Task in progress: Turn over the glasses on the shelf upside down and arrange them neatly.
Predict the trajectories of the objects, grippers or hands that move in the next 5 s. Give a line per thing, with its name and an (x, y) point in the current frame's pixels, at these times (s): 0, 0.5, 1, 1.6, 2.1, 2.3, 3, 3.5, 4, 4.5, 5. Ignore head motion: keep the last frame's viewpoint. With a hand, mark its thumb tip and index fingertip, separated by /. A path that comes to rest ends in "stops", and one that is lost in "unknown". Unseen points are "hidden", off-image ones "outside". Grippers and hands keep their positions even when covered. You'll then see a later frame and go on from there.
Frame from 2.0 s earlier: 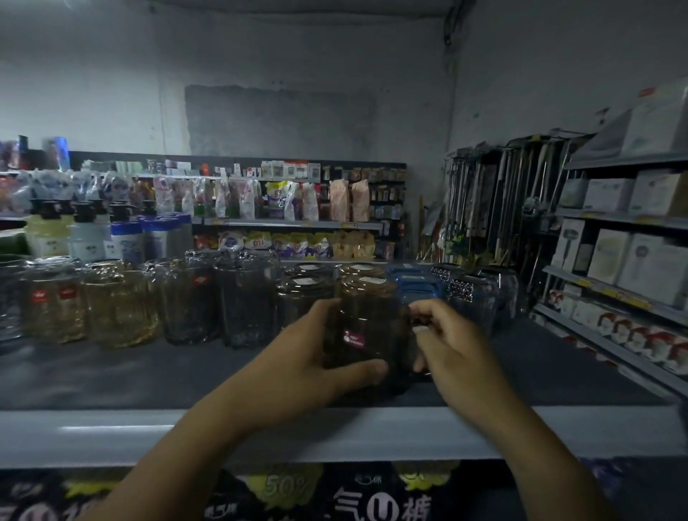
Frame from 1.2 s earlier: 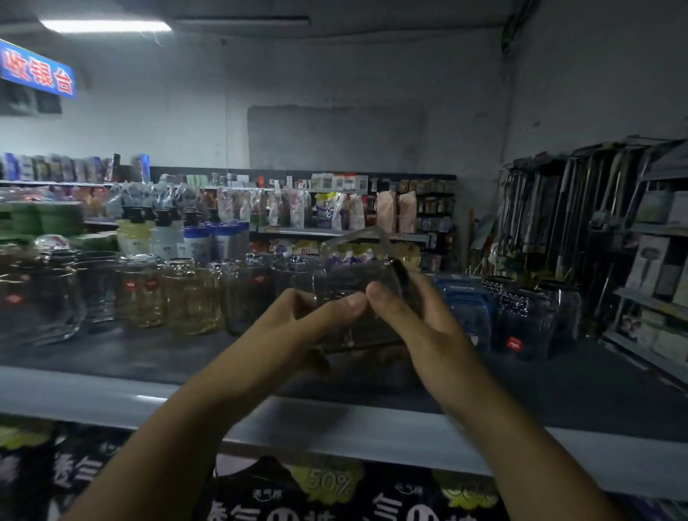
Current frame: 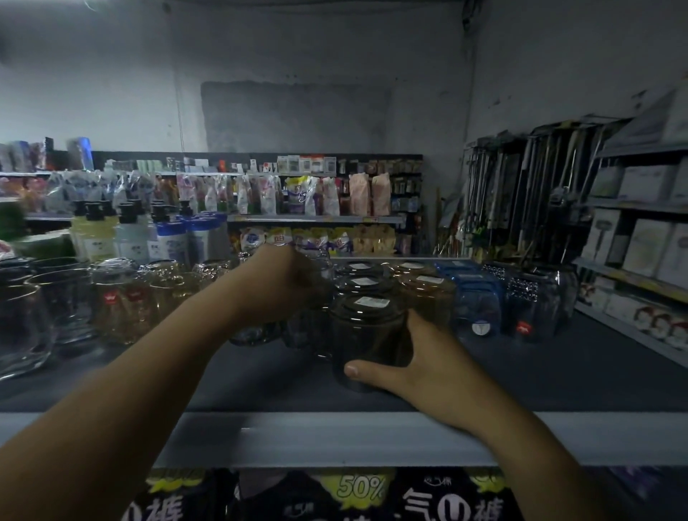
tall grey glass mug: (306, 295) (297, 263) (284, 207) (266, 212) (253, 196) (275, 213) (286, 246) (297, 285) (294, 298) (309, 297) (306, 296)
tall grey glass mug: (254, 328) (254, 328) (254, 328) (254, 328) (254, 328) (254, 328) (254, 328) (254, 328) (254, 328) (248, 293) (206, 253)
left hand: (322, 284)/(303, 294) (306, 249)/(295, 263) (251, 208)/(283, 219) (219, 202)/(241, 224) (267, 226)/(238, 197) (251, 235)/(256, 218) (256, 285)/(238, 283) (254, 287)/(244, 283) (254, 287)/(238, 286) (255, 284)/(244, 282) (199, 230)/(191, 244)
right hand: (348, 370)/(365, 313) (363, 334)/(378, 299) (292, 204)/(324, 171) (281, 197)/(316, 177) (296, 170)/(296, 185) (294, 186)/(315, 187) (279, 229)/(296, 204) (282, 267)/(311, 247) (270, 270)/(299, 257) (308, 249)/(329, 265) (261, 231)/(268, 219)

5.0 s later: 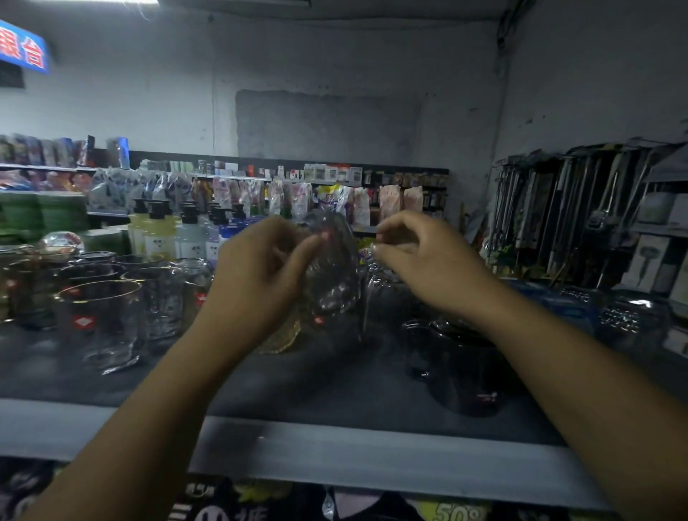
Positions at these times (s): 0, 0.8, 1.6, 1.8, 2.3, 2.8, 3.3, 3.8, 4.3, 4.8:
tall grey glass mug: (329, 263) (331, 292) (326, 313) (333, 298) stops
amber textured glass mug: (277, 328) (277, 328) (277, 328) (277, 328) (277, 328) (276, 322) (275, 316) (254, 306) (258, 296) (261, 311)
left hand: (322, 240)/(307, 252) (289, 297)/(273, 286) (283, 315)/(271, 299) (286, 316)/(273, 300) (314, 296)/(302, 268) (340, 302)/(330, 271) (278, 310)/(278, 305) (216, 328)/(226, 321) (198, 364)/(214, 355) (181, 372)/(181, 382)
right hand: (371, 243)/(372, 231) (310, 259)/(353, 258) (303, 267)/(338, 261) (382, 244)/(380, 243) (392, 261)/(408, 279) (380, 263)/(398, 281) (300, 307)/(295, 308) (276, 289)/(276, 311) (238, 292)/(267, 254) (222, 311)/(261, 269)

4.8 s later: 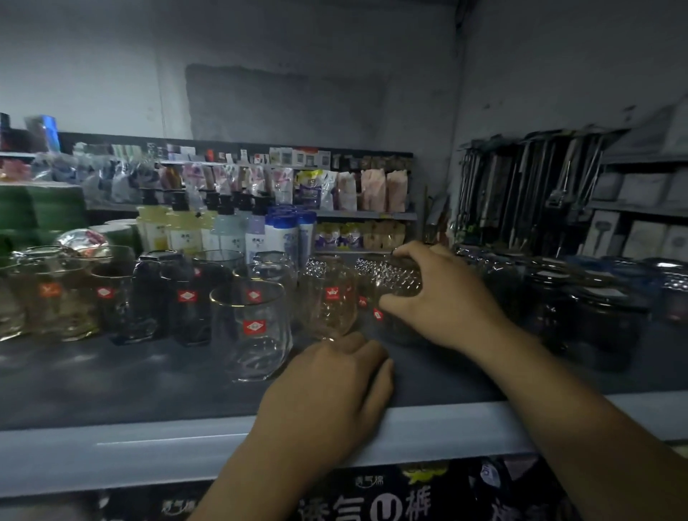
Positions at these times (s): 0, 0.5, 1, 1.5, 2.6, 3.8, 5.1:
amber textured glass mug: (400, 301) (385, 296) (382, 300) (379, 290) hidden (389, 302) (389, 302)
amber textured glass mug: (329, 299) (329, 299) (342, 297) (361, 272) (350, 304) (326, 295) (326, 295)
left hand: (396, 366)/(374, 377) (388, 333)/(383, 307) (345, 301)/(343, 289) (344, 276)/(353, 269) (234, 283)/(231, 295) (317, 234)/(308, 225) (339, 261)/(327, 264)
right hand: (376, 304)/(389, 258) (361, 307)/(386, 268) (372, 306)/(387, 272) (381, 299)/(391, 264) (324, 284)/(354, 249) (393, 248)/(376, 236) (379, 259)/(378, 266)

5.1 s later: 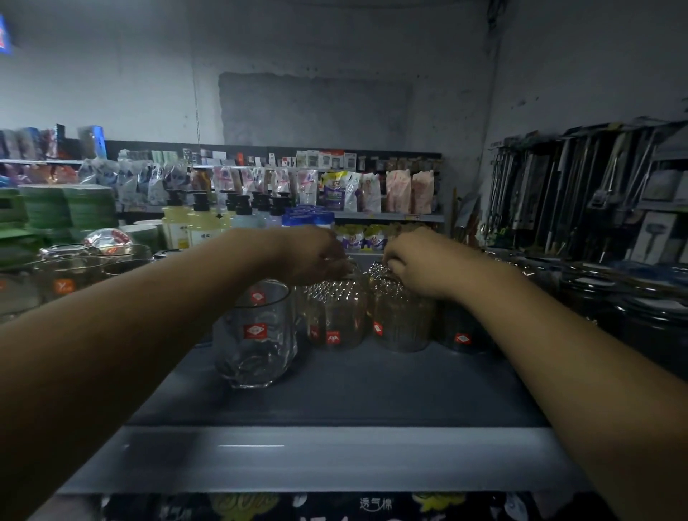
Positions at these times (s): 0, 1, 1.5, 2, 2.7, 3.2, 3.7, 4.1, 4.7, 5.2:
clear gold-rimmed glass: (255, 334) (145, 350) (116, 338) (118, 332) (118, 332) (118, 332) (106, 331) (112, 337) (237, 292) (272, 343)
clear gold-rimmed glass: (249, 311) (249, 311) (249, 311) (269, 332) (272, 299) (267, 291) (264, 307) (256, 303) (259, 293) (262, 284)
left hand: (351, 262)/(340, 266) (181, 368)/(137, 310) (142, 347)/(83, 291) (282, 323)/(267, 320) (228, 307)/(275, 312) (41, 329)/(46, 306) (102, 355)/(90, 300) (111, 366)/(73, 328) (148, 328)/(178, 323) (228, 357)/(237, 311)
right hand: (394, 261)/(394, 269) (251, 314)/(245, 298) (250, 295)/(253, 289) (308, 302)/(297, 293) (268, 306)/(303, 262) (237, 305)/(266, 237) (236, 314)/(264, 253) (238, 307)/(258, 254) (198, 303)/(239, 257) (213, 369)/(262, 289)

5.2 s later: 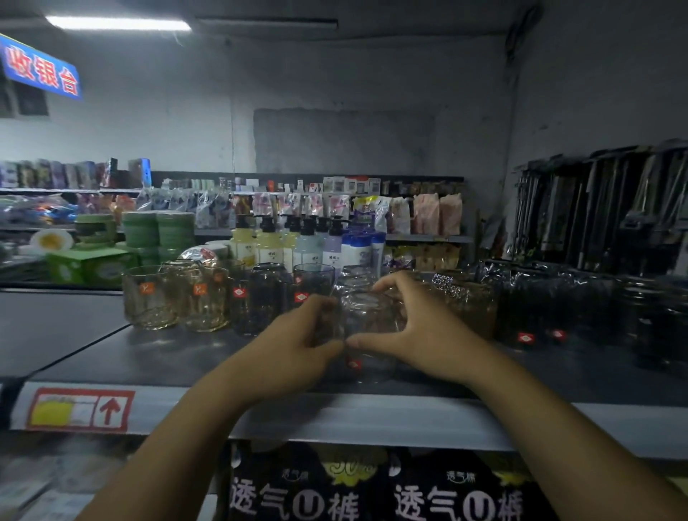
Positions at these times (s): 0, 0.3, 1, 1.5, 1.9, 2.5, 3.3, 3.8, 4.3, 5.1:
smoky grey faceted glass: hidden hidden hidden hidden hidden (308, 270) (299, 218) (299, 248) (307, 268) (306, 275)
left hand: (346, 342)/(346, 308) (378, 353)/(350, 298) (373, 347)/(348, 301) (366, 362)/(346, 303) (359, 346)/(341, 297) (331, 271)/(325, 251) (289, 194)/(301, 220) (272, 259)/(274, 263) stops
right hand: (345, 347)/(368, 290) (390, 316)/(385, 298) (375, 279)/(359, 271) (360, 347)/(376, 282) (366, 333)/(377, 292) (355, 244)/(334, 248) (297, 220)/(313, 207) (289, 247)/(299, 221) (300, 271)/(302, 244) (303, 271)/(309, 265)

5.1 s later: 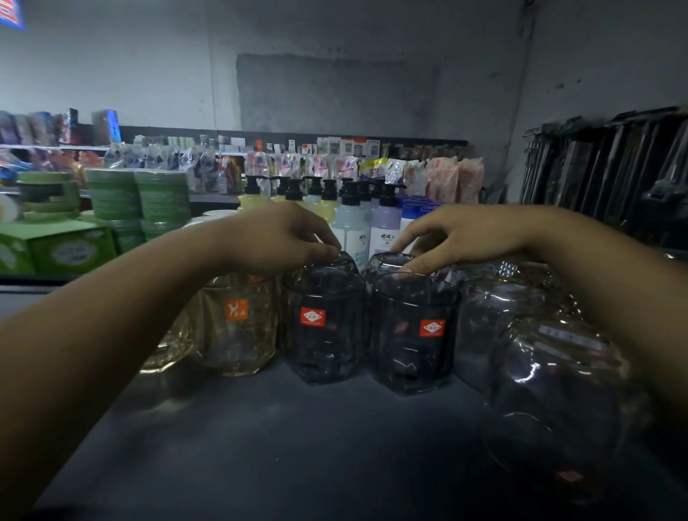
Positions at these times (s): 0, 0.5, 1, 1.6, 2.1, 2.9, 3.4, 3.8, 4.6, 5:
clear gold-rimmed glass: (559, 408) (559, 408) (551, 396) (565, 400) (565, 403) (563, 409) stops
smoky grey faceted glass: (414, 331) (414, 331) (414, 331) (414, 331) (419, 331) (433, 237) (420, 323) (412, 337) (426, 365) (426, 365)
smoky grey faceted glass: (324, 325) (324, 325) (324, 325) (324, 325) (324, 325) (324, 325) (324, 325) (328, 333) (341, 261) (333, 322)
left hand: (338, 249)/(343, 249) (450, 236)/(453, 229) outside/(547, 360) (604, 371)/(527, 339) (437, 329)/(423, 326) (318, 259)/(317, 293) (347, 328)/(326, 321) (340, 320)/(333, 321) (252, 289)/(297, 302) (158, 249)/(175, 243)
right hand: (402, 269)/(387, 255) (422, 242)/(414, 222) (663, 455)/(603, 358) (670, 396)/(639, 315) (522, 378)/(510, 305) (408, 233)/(429, 158) (411, 331)/(388, 253) (404, 356)/(380, 271) (318, 244)/(366, 204) (295, 327)/(302, 239)

